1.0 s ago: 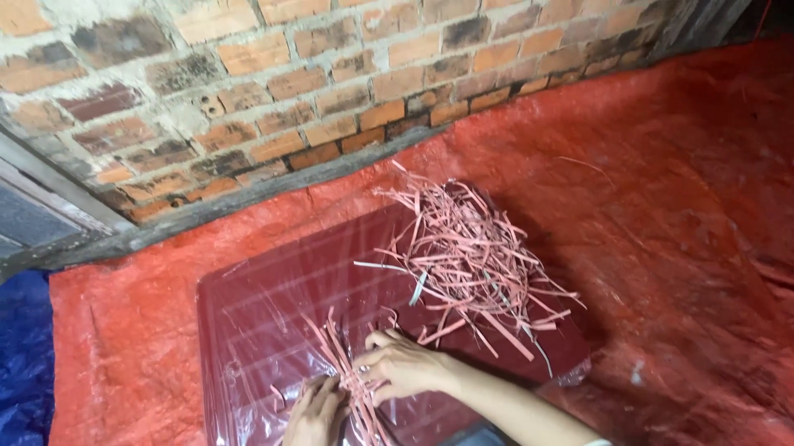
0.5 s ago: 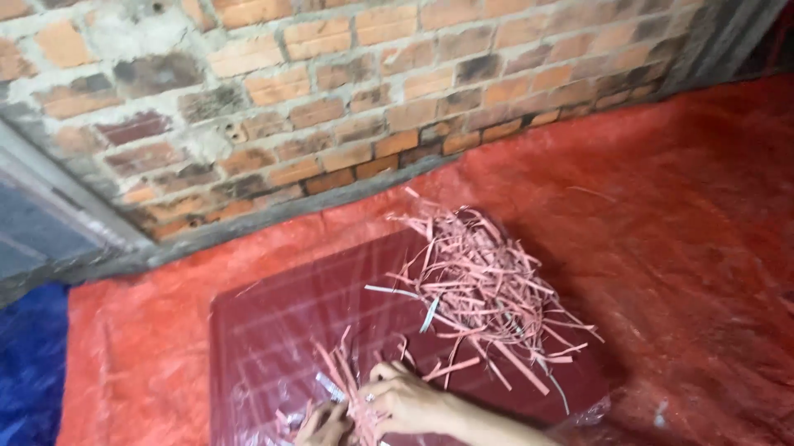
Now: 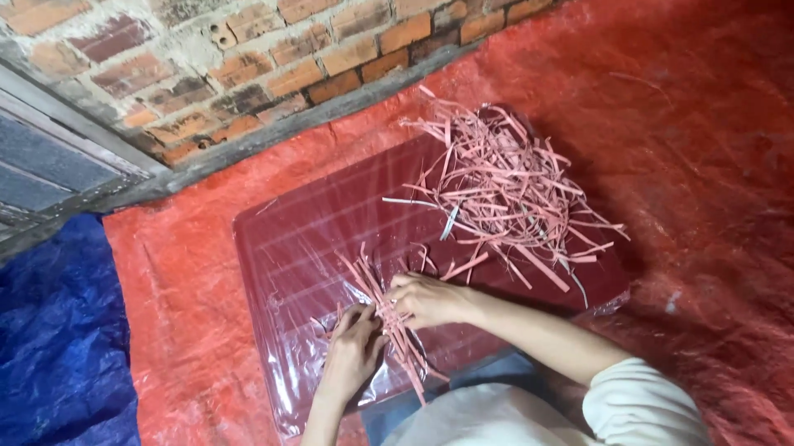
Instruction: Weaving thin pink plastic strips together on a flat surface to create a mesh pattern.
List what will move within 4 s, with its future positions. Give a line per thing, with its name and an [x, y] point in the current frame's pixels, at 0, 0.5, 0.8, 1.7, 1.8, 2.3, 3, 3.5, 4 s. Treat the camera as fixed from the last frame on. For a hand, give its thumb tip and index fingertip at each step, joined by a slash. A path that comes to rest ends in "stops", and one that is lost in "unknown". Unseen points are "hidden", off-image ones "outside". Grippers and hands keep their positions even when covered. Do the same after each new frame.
left hand: [388, 336]/[379, 328] [389, 336]/[382, 333] [384, 336]/[384, 333] [386, 333]/[379, 321] [386, 332]/[381, 321] [385, 333]/[378, 320] [385, 332]/[374, 314] [387, 334]/[378, 315] [378, 328]/[372, 305]
right hand: [407, 320]/[406, 321] [404, 321]/[403, 315] [402, 324]/[406, 322] [402, 322]/[396, 311] [401, 321]/[395, 311] [398, 322]/[394, 311] [400, 325]/[394, 303] [404, 331]/[399, 309] [404, 325]/[392, 296]

